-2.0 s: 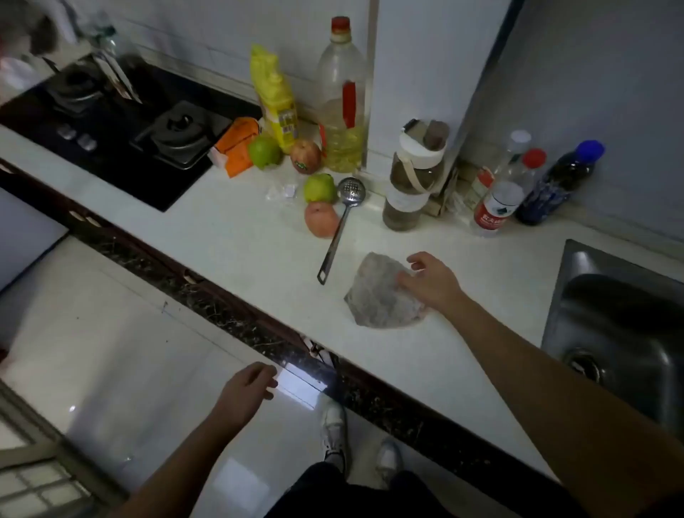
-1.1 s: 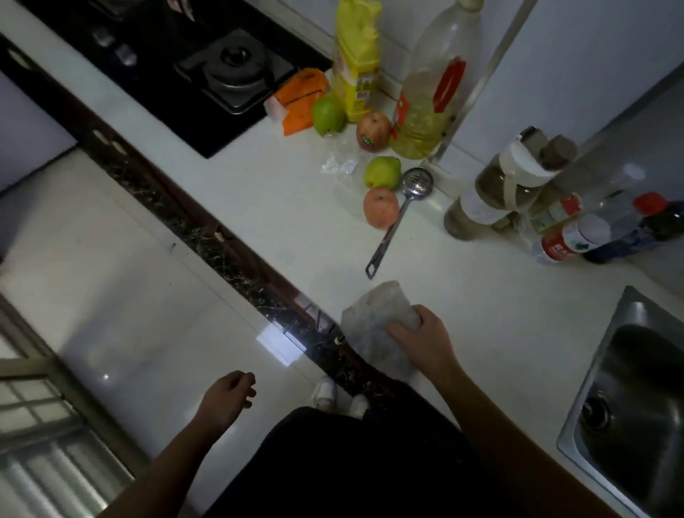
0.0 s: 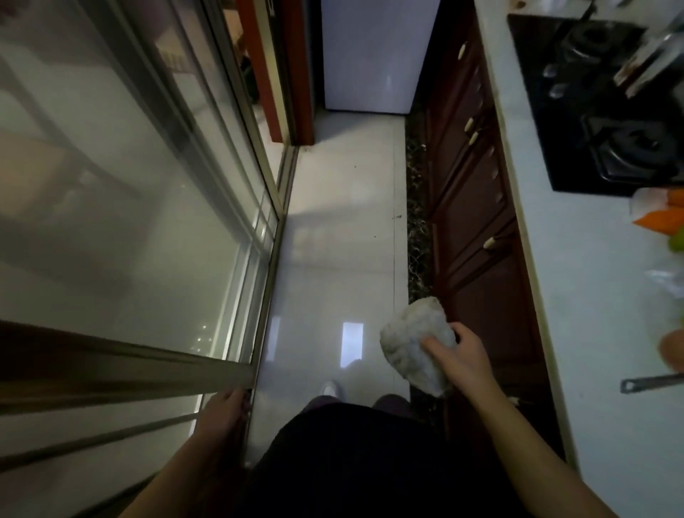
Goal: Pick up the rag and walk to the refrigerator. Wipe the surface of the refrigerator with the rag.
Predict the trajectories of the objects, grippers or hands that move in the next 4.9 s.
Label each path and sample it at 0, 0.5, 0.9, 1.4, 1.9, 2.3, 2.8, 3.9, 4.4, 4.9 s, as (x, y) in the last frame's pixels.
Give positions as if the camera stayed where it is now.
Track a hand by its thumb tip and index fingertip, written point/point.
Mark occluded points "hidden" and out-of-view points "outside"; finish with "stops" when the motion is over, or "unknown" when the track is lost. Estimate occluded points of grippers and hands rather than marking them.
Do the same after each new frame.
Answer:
grey rag: (418, 344) (434, 269) (402, 145) (400, 77) (410, 31) outside outside outside outside outside
left hand: (242, 393)/(252, 408) (282, 288)/(287, 298) (279, 209)/(286, 217) (298, 116)/(302, 125) (319, 62)/(321, 72) (317, 35)/(320, 45) outside/(334, 2) outside outside outside
right hand: (421, 337)/(432, 333) (434, 270)/(443, 272) (401, 152)/(408, 154) (403, 88)/(410, 88) (410, 40)/(415, 44) outside outside outside outside outside

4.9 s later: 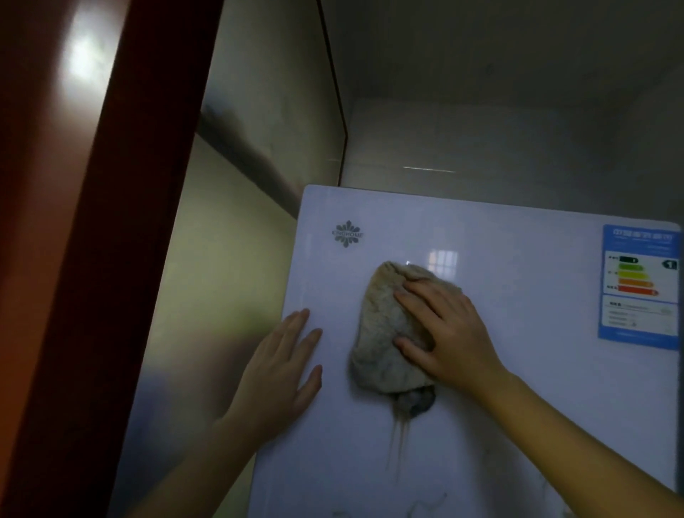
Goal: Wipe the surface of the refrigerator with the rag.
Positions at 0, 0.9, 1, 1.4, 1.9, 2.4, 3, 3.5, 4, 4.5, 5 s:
grey rag: (398, 334) (379, 363) (395, 338) (408, 386) (408, 405) (380, 435) (399, 417) (397, 444) (420, 474) (477, 503) (521, 508)
left hand: (317, 367)/(311, 336) (317, 367)/(313, 330) (317, 368)/(312, 330) (321, 370)/(312, 329) (305, 411)/(298, 373) (307, 423)/(299, 381) (314, 420)/(300, 380) (317, 426)/(309, 384) (337, 427)/(333, 384) (362, 421)/(352, 378) (422, 432)/(414, 388)
right hand: (396, 335)/(402, 290) (382, 356)/(381, 318) (400, 336)/(406, 297) (410, 381)/(415, 341) (407, 407)/(419, 365) (381, 436)/(389, 393) (396, 408)/(404, 375) (392, 437)/(400, 401) (416, 468)/(419, 430) (468, 490)/(464, 450) (509, 498)/(506, 456)

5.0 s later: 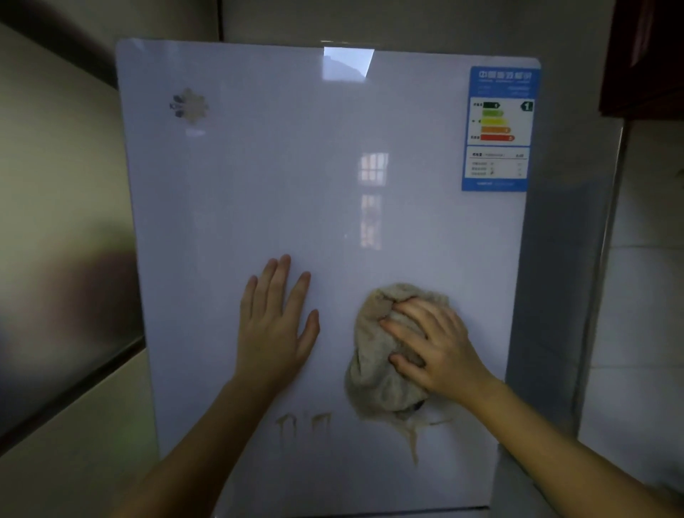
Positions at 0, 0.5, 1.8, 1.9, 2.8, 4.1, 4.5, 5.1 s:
grey rag: (398, 348) (447, 357) (464, 364) (473, 346) (457, 332) (271, 184) (250, 190) (264, 368)
left hand: (309, 308)/(299, 271) (314, 310)/(299, 271) (313, 312)/(298, 272) (314, 312)/(299, 272) (311, 309)/(297, 272) (214, 324)/(202, 290) (214, 329)/(199, 294) (209, 338)/(196, 305)
right hand: (390, 344)/(386, 312) (444, 351)/(443, 317) (458, 357)/(452, 326) (470, 340)/(469, 307) (455, 323)/(460, 293) (268, 180)/(270, 141) (243, 185)/(236, 146) (261, 364)/(249, 334)

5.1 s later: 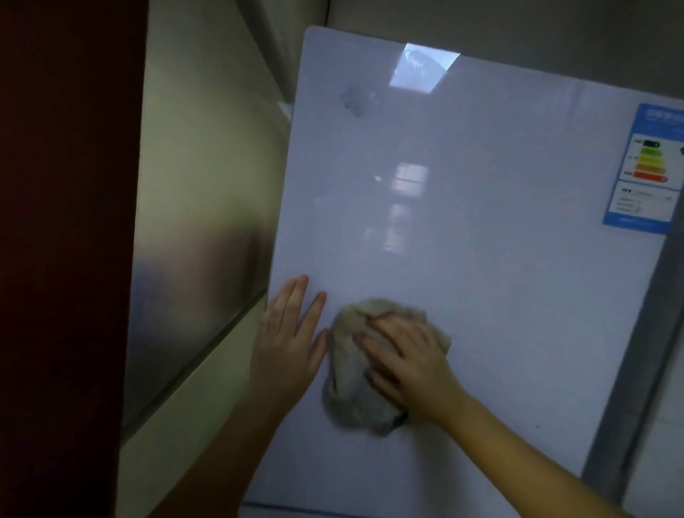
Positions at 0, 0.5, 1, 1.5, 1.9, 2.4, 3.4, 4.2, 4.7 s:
grey rag: (374, 365) (370, 383) (396, 363) (399, 368) (401, 415) (395, 407) (453, 373) (531, 361) (558, 412)
left hand: (322, 326)/(317, 291) (323, 327)/(316, 292) (322, 341)/(314, 307) (317, 368)/(311, 330) (318, 368)/(312, 330) (317, 367)/(311, 331) (345, 353)/(339, 316) (430, 327)/(421, 294) (434, 330)/(426, 293)
right hand: (369, 360)/(362, 329) (363, 378)/(357, 349) (393, 356)/(397, 325) (401, 362)/(405, 330) (392, 413)/(385, 384) (392, 405)/(386, 373) (446, 365)/(448, 332) (525, 351)/(531, 319) (552, 404)/(553, 371)

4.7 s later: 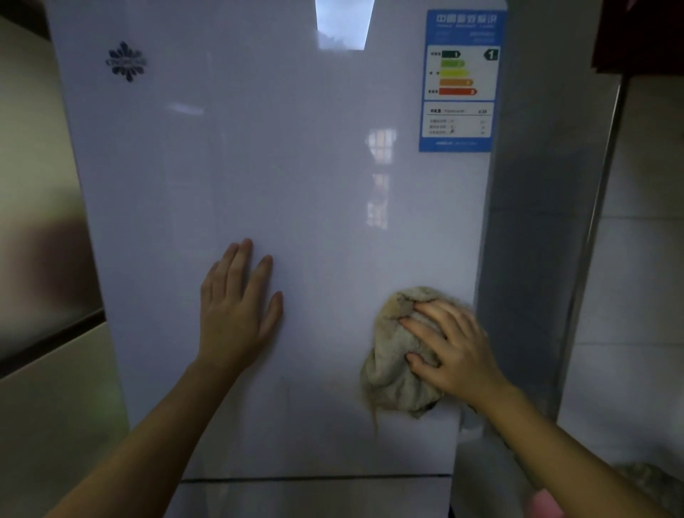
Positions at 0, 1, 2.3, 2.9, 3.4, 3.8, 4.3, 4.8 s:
grey rag: (411, 350) (408, 329) (391, 413) (322, 313) (215, 230) (210, 295) (235, 363) (263, 362)
left hand: (274, 290)/(260, 254) (272, 297)/(258, 260) (273, 306)/(256, 267) (193, 315)/(175, 284) (151, 328)/(141, 298) (152, 330)/(141, 295) (152, 334)/(142, 299) (173, 359)/(166, 326)
right hand: (408, 344)/(406, 311) (407, 318)/(419, 291) (381, 408)/(380, 377) (309, 304)/(310, 271) (202, 224)/(190, 185) (195, 295)/(180, 263) (225, 362)/(217, 336) (257, 356)/(260, 324)

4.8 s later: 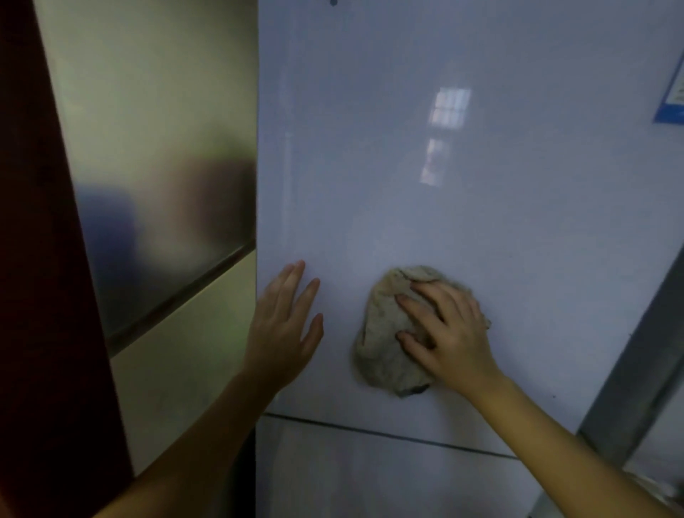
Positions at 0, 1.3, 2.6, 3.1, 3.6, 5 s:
grey rag: (408, 329) (367, 352) (330, 401) (384, 423) (432, 394) (529, 420)
left hand: (317, 311)/(310, 278) (303, 347)/(293, 315) (280, 386)/(273, 356) (334, 396)/(326, 362) (345, 392)/(333, 357) (391, 412)/(383, 376)
right hand: (401, 322)/(407, 291) (359, 347)/(361, 316) (327, 397)/(318, 372) (379, 418)/(378, 391) (432, 391)/(448, 366) (539, 420)/(566, 399)

